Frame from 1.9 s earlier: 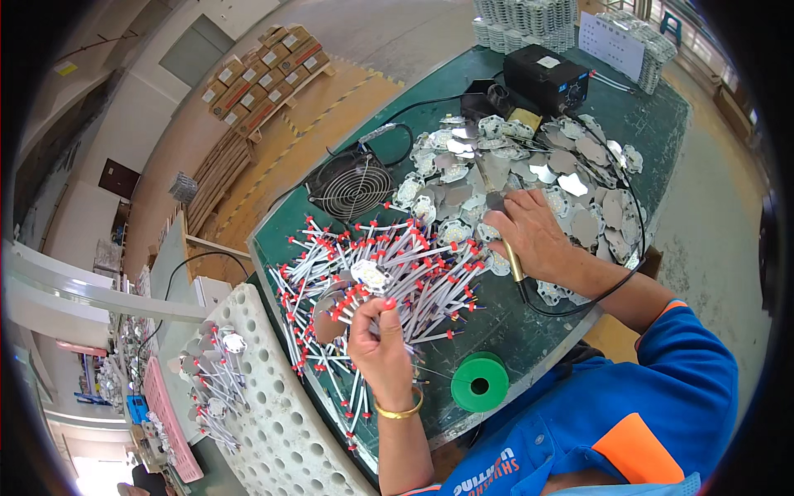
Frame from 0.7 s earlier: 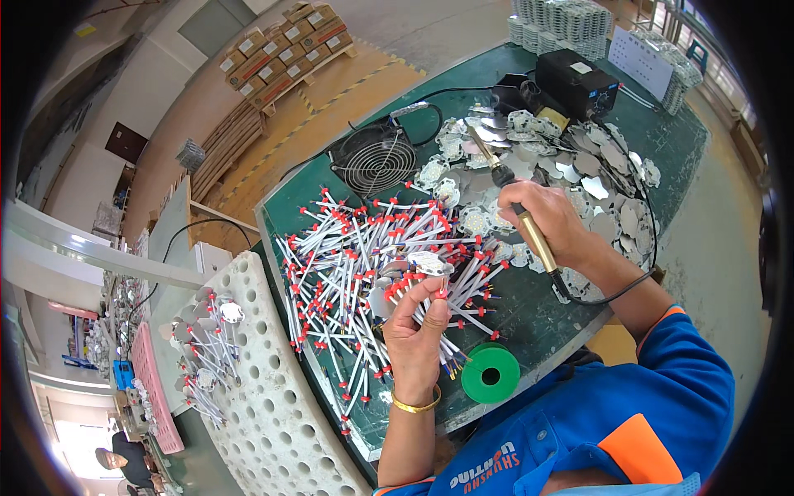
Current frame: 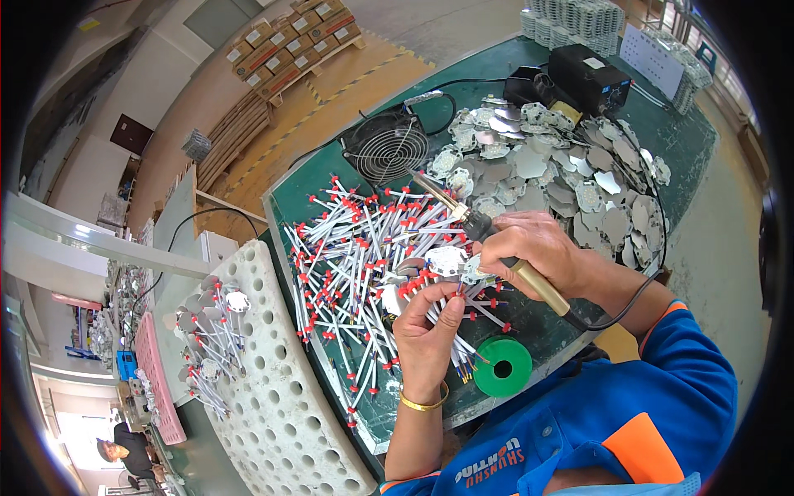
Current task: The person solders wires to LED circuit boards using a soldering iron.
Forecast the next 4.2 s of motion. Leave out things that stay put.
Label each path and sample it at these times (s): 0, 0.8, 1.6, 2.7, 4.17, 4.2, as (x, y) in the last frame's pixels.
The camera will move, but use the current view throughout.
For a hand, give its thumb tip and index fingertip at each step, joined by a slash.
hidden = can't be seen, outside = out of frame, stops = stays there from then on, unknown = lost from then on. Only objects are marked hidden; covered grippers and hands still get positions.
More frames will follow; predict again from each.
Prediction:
soldering iron with gold handle: (493, 239) (474, 243) (444, 268) (557, 325) (545, 347) (545, 347)
bunch of LED boards with red-tipped wires: (426, 290) (419, 288) (407, 301) (396, 334) stops
white LED circuit board: (476, 269) (474, 273) (457, 288) (434, 316) (437, 308) (438, 307)
left hand: (460, 300)/(457, 288) (460, 295)/(453, 283) (452, 305)/(449, 292) (434, 342)/(430, 337) (439, 335)/(436, 330) (438, 335)/(437, 329)
right hand: (495, 276)/(490, 255) (484, 275)/(472, 253) (459, 289)/(439, 274) (592, 392)/(548, 340) (549, 348)/(534, 363) (547, 347)/(533, 361)

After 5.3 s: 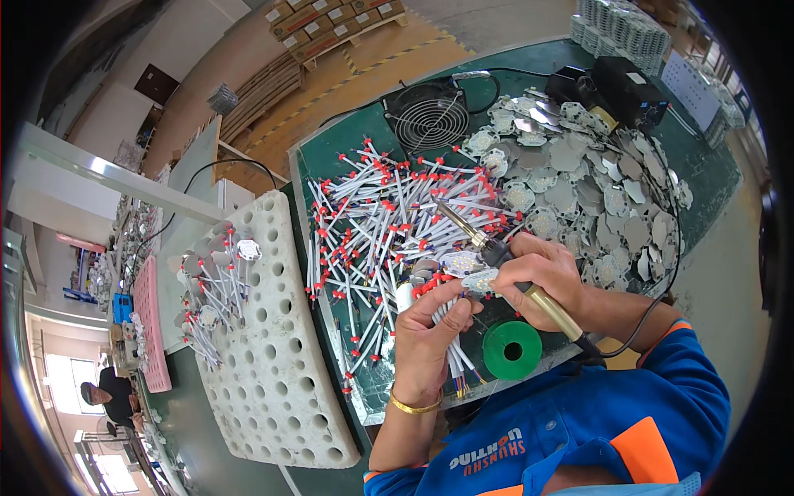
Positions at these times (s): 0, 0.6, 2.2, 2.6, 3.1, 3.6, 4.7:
soldering iron with gold handle: (509, 267) (517, 280) (565, 332) (564, 325) (528, 277) (517, 275) (558, 215)
bunch of LED boards with red-tipped wires: (434, 290) (433, 294) (417, 312) (420, 305) (428, 295) (438, 289) (433, 282)
white LED circuit board: (481, 281) (490, 293) (491, 311) (488, 301) (492, 296) (496, 302) (467, 281)
left hand: (466, 303)/(462, 280) (477, 305)/(473, 291) (472, 322)/(463, 314) (468, 313)/(460, 304) (472, 304)/(469, 295) (479, 318)/(476, 300) (460, 299)/(462, 296)
right hand: (501, 284)/(504, 277) (501, 299)/(514, 293) (572, 340)/(557, 350) (572, 332)/(553, 342) (521, 302)/(520, 291) (511, 294)/(511, 285) (542, 235)/(546, 225)

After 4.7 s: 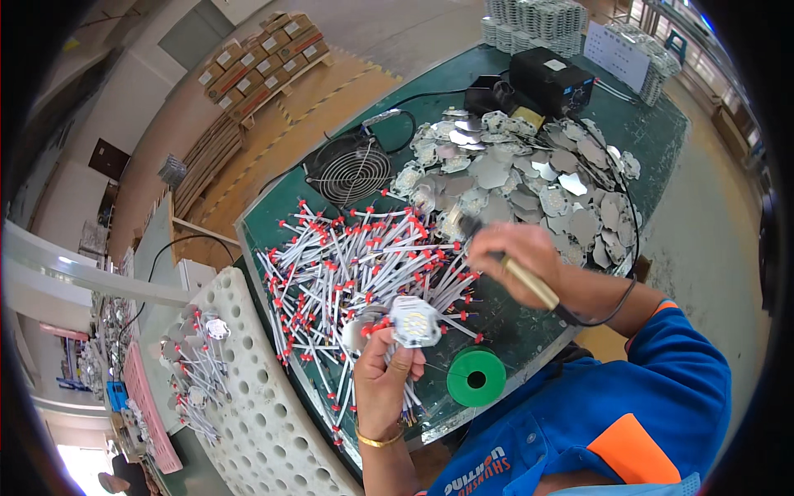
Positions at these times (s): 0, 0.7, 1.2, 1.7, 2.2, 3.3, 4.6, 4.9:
soldering iron with gold handle: (486, 241) (496, 200) (495, 203) (495, 211) (483, 209) (434, 281) (432, 265) (429, 268)
bunch of LED boards with red-tipped wires: (382, 332) (393, 276) (398, 261) (349, 316) (372, 312) (380, 312) (387, 318) (388, 321)
white LED circuit board: (414, 324) (414, 269) (414, 232) (344, 283) (378, 281) (406, 284) hidden hidden
white LED circuit board: hidden hidden hidden hidden (464, 233) (430, 304) (402, 289) (402, 293)
white wire with red ends: hidden hidden (428, 282) (374, 340) (402, 341) (420, 344) stops
left hand: (411, 343)/(413, 339) (435, 300)/(434, 280) (448, 284)/(443, 276) (354, 321)/(357, 301) (396, 316)/(388, 301) (419, 316)/(404, 310) (416, 319)/(420, 307) (413, 322)/(420, 311)
right hand: (475, 264)/(476, 255) (497, 220)/(492, 200) (501, 225)/(494, 204) (500, 222)/(490, 212) (482, 218)/(476, 208) (438, 311)/(428, 292) (427, 290)/(429, 264) (423, 296)/(425, 268)

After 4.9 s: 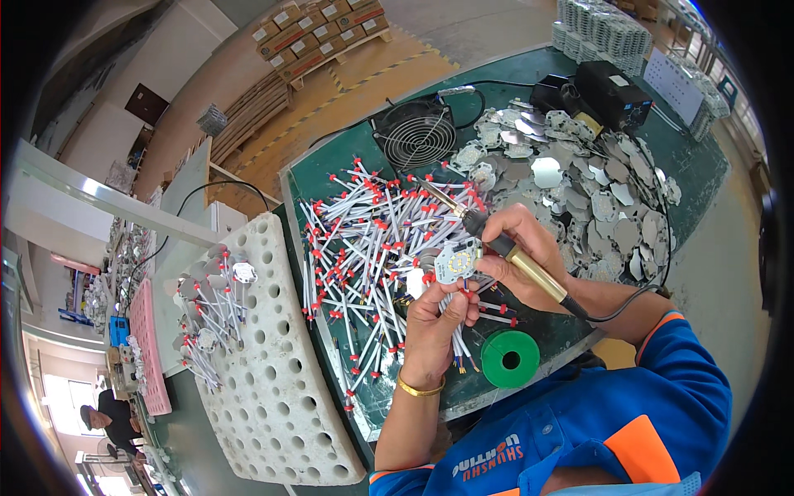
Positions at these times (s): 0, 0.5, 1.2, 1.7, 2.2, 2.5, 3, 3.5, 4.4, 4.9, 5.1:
soldering iron with gold handle: (493, 238) (494, 252) (497, 241) (486, 254) (533, 270) (574, 334) (562, 351) (560, 346) (491, 289) (505, 290) (516, 296)
bunch of LED boards with red-tipped wires: (435, 288) (437, 288) (417, 287) (413, 291) (412, 313) (418, 322) (418, 323) (418, 321) (415, 313) (434, 312) (437, 317)
white LED circuit board: (458, 260) (462, 275) (455, 257) (447, 274) (449, 301) (454, 311) (458, 309) (458, 307) (468, 309) (479, 308) (486, 314)
left hand: (461, 292)/(468, 283) (462, 291)/(473, 284) (455, 291)/(445, 281) (451, 297)/(448, 290) (454, 325)/(449, 316) (461, 334)/(456, 325) (463, 335)/(462, 329) (462, 333)/(459, 329) (466, 323)/(460, 312) (463, 326)/(461, 309) (468, 329)/(468, 315)
right hand: (480, 265)/(490, 237) (484, 271)/(490, 248) (483, 262)/(495, 237) (474, 278)/(482, 254) (515, 304)/(525, 279) (580, 366)/(567, 345) (570, 356)/(556, 367) (567, 344)/(552, 354) (493, 304)/(487, 301) (493, 311)/(505, 304) (497, 318)/(510, 310)

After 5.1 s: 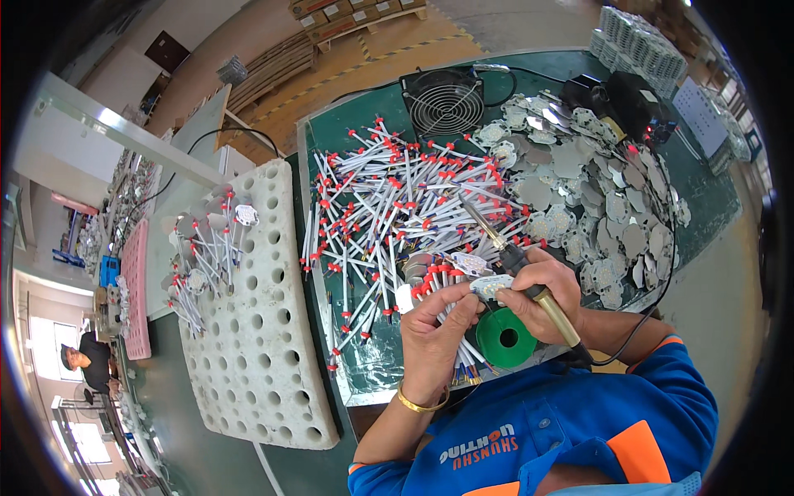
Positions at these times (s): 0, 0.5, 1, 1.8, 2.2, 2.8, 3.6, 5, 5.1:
soldering iron with gold handle: (524, 273) (582, 317) (574, 322) (571, 323) (569, 319) (536, 262) (527, 261) (553, 246) (554, 263)
bunch of LED boards with red-tipped wires: (440, 283) (425, 290) (425, 288) (428, 288) (427, 285) (443, 273) (450, 260) (170, 308) (161, 290)
white LED circuit board: (491, 286) (490, 297) (498, 292) (500, 293) (499, 291) (503, 286) (501, 294) (192, 292) (176, 272)
left hand: (471, 299)/(471, 286) (471, 307)/(471, 296) (470, 308)/(470, 295) (473, 309)/(472, 297) (473, 304)/(473, 295) (478, 294)/(483, 286) (478, 282)/(482, 280) (194, 313)/(179, 303) (181, 293)/(169, 284)
right hand: (501, 293)/(517, 285) (588, 333)/(579, 330) (581, 326)/(569, 340) (579, 325)/(567, 338) (577, 320)/(564, 336) (526, 291)/(528, 272) (512, 284)/(521, 270) (537, 263)/(538, 234) (529, 271)/(533, 244)

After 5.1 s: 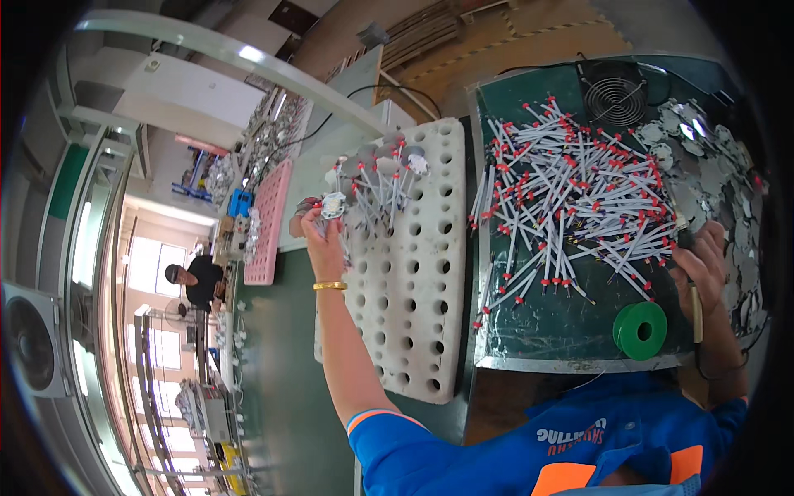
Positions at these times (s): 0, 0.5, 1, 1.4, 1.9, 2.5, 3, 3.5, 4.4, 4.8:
soldering iron with gold handle: (692, 268) (704, 248) (710, 176) (718, 181) (714, 221) (696, 207) (691, 212) (673, 226) (689, 227) (687, 228)
bunch of LED boards with red-tipped wires: (320, 216) (341, 220) (343, 226) (354, 224) (380, 221) stops
white LED circuit board: hidden hidden hidden hidden (699, 236) (674, 218) (667, 226) (652, 235) stops
white wire with red ends: hidden hidden hidden hidden hidden (637, 253) (640, 262) (644, 266) (623, 265) (620, 266)
left hand: (334, 224)/(322, 215) (338, 234)/(324, 215) (335, 247)/(326, 231) (385, 210)/(382, 187) (640, 287)/(647, 274) (646, 252)/(645, 242) (647, 262)/(650, 254) (651, 261)/(646, 250) (642, 262)/(637, 260) (640, 260)/(636, 261)
right hand: (673, 269)/(681, 245) (698, 256)/(699, 244) (709, 192)/(706, 178) (717, 192)/(716, 184) (693, 238)/(706, 232) (673, 234)/(684, 209) (668, 237)/(680, 211) (654, 243)/(669, 219) (662, 259)/(675, 226) (662, 257)/(670, 222)

